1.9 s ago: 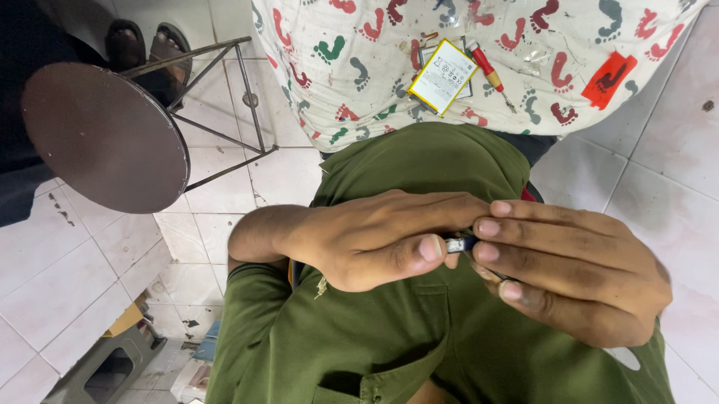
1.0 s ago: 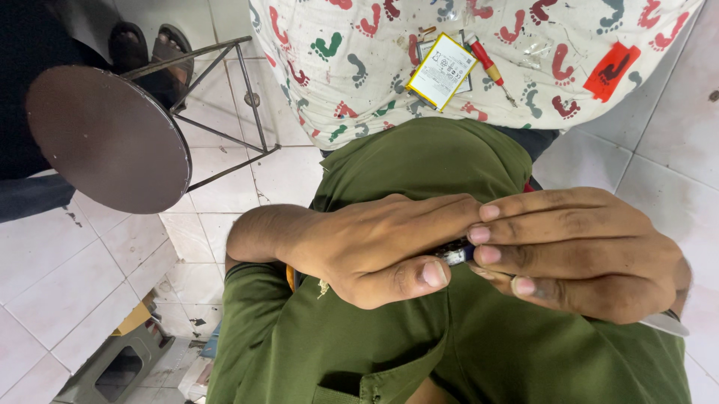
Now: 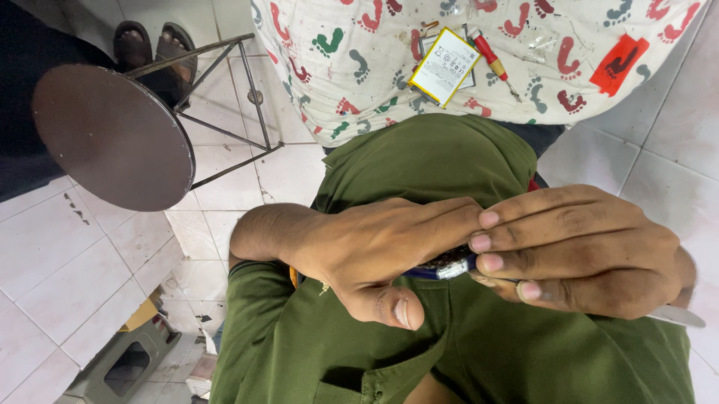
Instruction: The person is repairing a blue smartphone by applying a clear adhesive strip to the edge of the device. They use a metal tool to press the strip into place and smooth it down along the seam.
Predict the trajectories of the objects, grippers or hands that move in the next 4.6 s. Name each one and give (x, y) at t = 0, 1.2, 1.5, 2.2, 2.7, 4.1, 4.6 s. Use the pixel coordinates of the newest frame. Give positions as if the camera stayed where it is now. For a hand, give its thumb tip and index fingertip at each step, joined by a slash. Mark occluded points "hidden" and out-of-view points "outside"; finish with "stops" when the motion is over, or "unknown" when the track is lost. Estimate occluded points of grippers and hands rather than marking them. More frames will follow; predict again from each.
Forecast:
blue smartphone: (445, 264) (450, 277) (448, 292) (447, 290) (446, 283) stops
thin metal tool: (589, 296) (594, 314) (595, 341) (594, 329) (587, 328) (589, 310) (587, 315)
left hand: (406, 314)/(476, 232) (421, 335)/(487, 234) (423, 346)/(492, 251) (424, 342)/(480, 251) (421, 323)/(480, 245) stops
right hand: (516, 289)/(535, 279) (516, 300)/(548, 292) (503, 317)/(549, 315) (505, 316)/(547, 308) (498, 304)/(537, 305) (502, 304)/(535, 296) (500, 300)/(540, 293)

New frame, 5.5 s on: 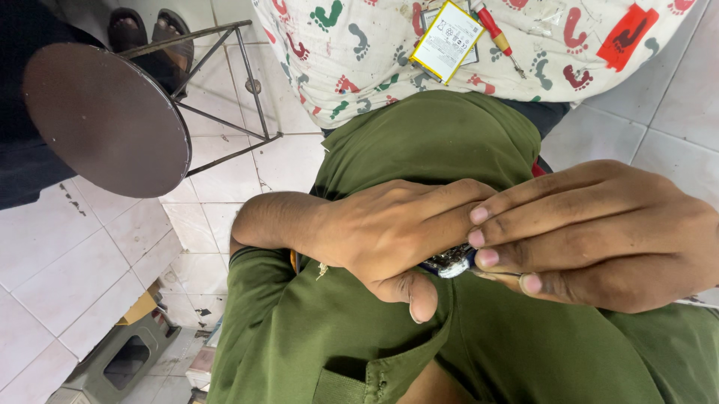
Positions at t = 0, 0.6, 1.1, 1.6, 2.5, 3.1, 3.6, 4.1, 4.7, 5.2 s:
blue smartphone: (449, 259) (450, 261) (450, 259) (451, 260) (452, 261) (448, 215) (404, 208) (415, 213) (423, 210) (423, 209)
thin metal tool: (595, 286) (597, 289) (596, 292) (595, 295) (593, 303) (526, 304) (500, 296) stops
left hand: (410, 314)/(476, 216) (412, 314)/(478, 222) (418, 304)/(477, 225) (432, 304)/(478, 227) (428, 299)/(482, 223) (415, 334)/(489, 168) (399, 304)/(405, 167) (409, 306)/(406, 177) (409, 296)/(420, 174) (411, 293)/(425, 172)
right hand: (500, 281)/(531, 269) (502, 284)/(539, 274) (506, 280)/(541, 270) (509, 283)/(544, 273) (506, 287)/(531, 276) (513, 311)/(527, 307) (452, 290)/(519, 295) (446, 296)/(501, 307) (451, 282)/(516, 293) (453, 284)/(505, 292)

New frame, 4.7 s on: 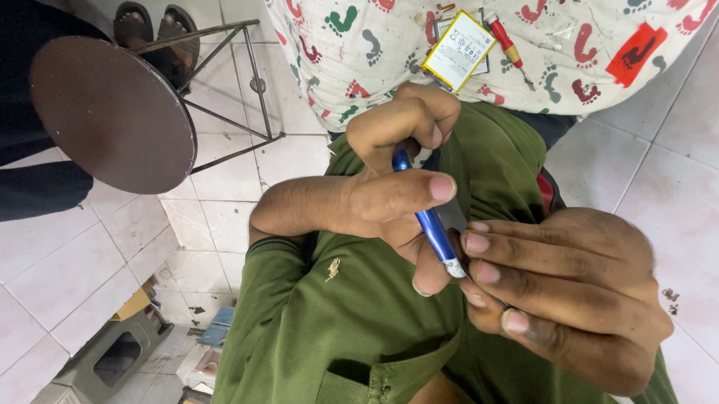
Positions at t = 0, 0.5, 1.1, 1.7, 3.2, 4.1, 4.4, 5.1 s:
blue smartphone: (435, 215) (434, 214) (429, 208) (421, 189) (391, 220) (388, 229) (391, 200) (417, 154)
thin metal tool: (506, 306) (503, 303) (501, 301) (578, 275) (523, 282) (538, 291) (543, 261) (560, 205)
left hand: (416, 298)/(434, 180) (418, 295)/(439, 179) (402, 292)/(436, 166) (335, 132)/(480, 107) (345, 231)/(433, 194) (374, 237)/(436, 204) (360, 210)/(431, 175) (337, 96)/(414, 75)
right hand: (457, 286)/(521, 300) (459, 288)/(510, 299) (445, 281)/(503, 294) (489, 223)/(540, 238) (445, 218)/(504, 241) (436, 223)/(493, 244) (451, 221)/(489, 220) (516, 164)/(541, 80)

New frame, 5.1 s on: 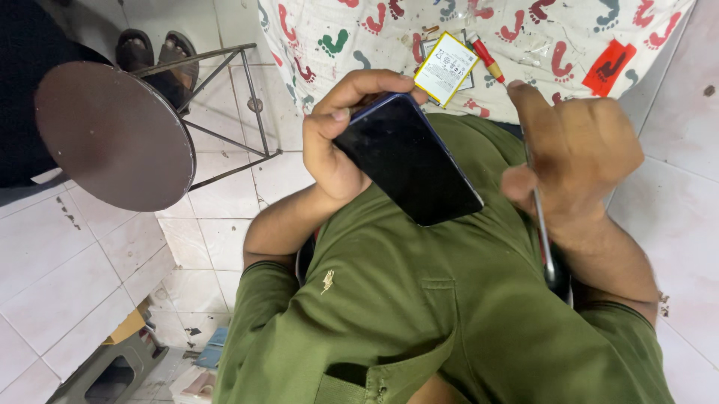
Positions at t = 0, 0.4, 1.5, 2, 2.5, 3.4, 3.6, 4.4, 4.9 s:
blue smartphone: (408, 159) (402, 155) (378, 182) (372, 207) (373, 215) (375, 224) (374, 226) (384, 226) (397, 175)
thin metal tool: (537, 202) (486, 180) (428, 163) hidden hidden hidden hidden hidden hidden
left hand: (334, 108)/(403, 90) (347, 96)/(411, 79) (397, 178)/(400, 141) (397, 192)/(400, 161) (397, 200)/(408, 173) (395, 227)/(409, 180) (393, 228)/(412, 187) (396, 235)/(423, 181) (414, 168)/(423, 128)
right hand: (495, 166)/(514, 94) (489, 167)/(473, 145) (433, 167)/(447, 157) (432, 191)/(437, 179) (452, 193)/(452, 185) (453, 208)/(447, 190) (446, 210)/(450, 192) (457, 205)/(460, 188) (451, 166)/(454, 147)

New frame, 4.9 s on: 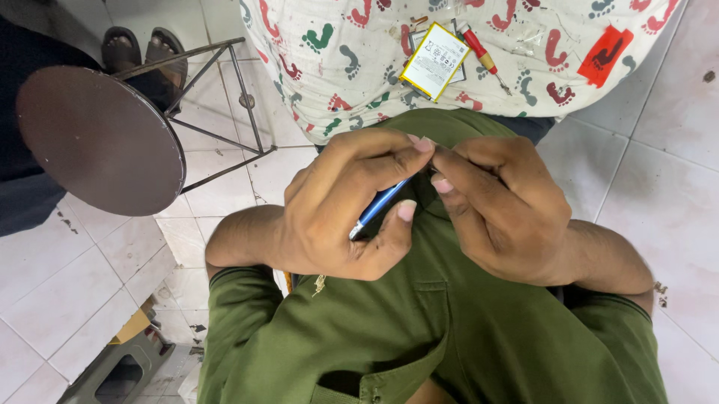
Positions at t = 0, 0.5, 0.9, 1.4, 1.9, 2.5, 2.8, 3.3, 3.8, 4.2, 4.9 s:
blue smartphone: (382, 202) (382, 205) (382, 195) (389, 185) (417, 195) (427, 196) (430, 197) (414, 194) (399, 191) (389, 188) (413, 177)
left hand: (401, 192)/(407, 153) (406, 222)/(413, 166) (409, 202)/(406, 148) (400, 190)/(411, 135) (404, 205)/(416, 157) (403, 207)/(423, 161) (401, 212)/(420, 168) (406, 212)/(425, 166) (399, 194)/(414, 147) (394, 190)/(408, 144) (399, 201)/(406, 152)
right hand: (443, 181)/(444, 164) (434, 191)/(454, 180) (436, 182)/(438, 163) (440, 178)/(444, 157) (440, 188)/(445, 174) (459, 190)/(453, 180) (449, 193)/(453, 182) (460, 199)/(454, 183) (439, 175)/(433, 158) (432, 181)/(432, 157) (442, 171)/(441, 161)

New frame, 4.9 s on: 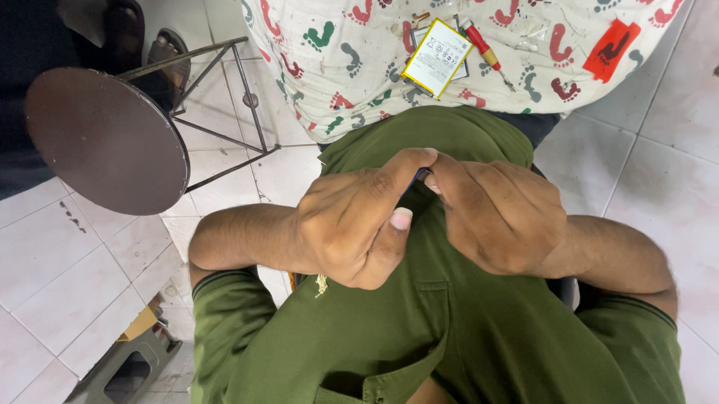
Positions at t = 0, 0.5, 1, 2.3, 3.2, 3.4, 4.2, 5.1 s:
blue smartphone: (416, 180) (423, 182) (425, 185) hidden hidden hidden (391, 187) (420, 177)
thin metal tool: hidden hidden hidden hidden hidden hidden (438, 191) (430, 176)
left hand: (402, 203)/(409, 154) (395, 206)/(411, 162) (394, 209)/(416, 163) (409, 224)/(430, 169) (402, 221)/(432, 172) (404, 221)/(427, 172) (364, 198)/(400, 174) (408, 173)/(413, 170)
right hand: (445, 172)/(444, 162) (450, 178)/(442, 169) (450, 181)/(440, 171) (467, 195)/(457, 185) (461, 195)/(454, 186) (463, 192)/(455, 179) (444, 185)/(445, 159) (449, 183)/(435, 157)

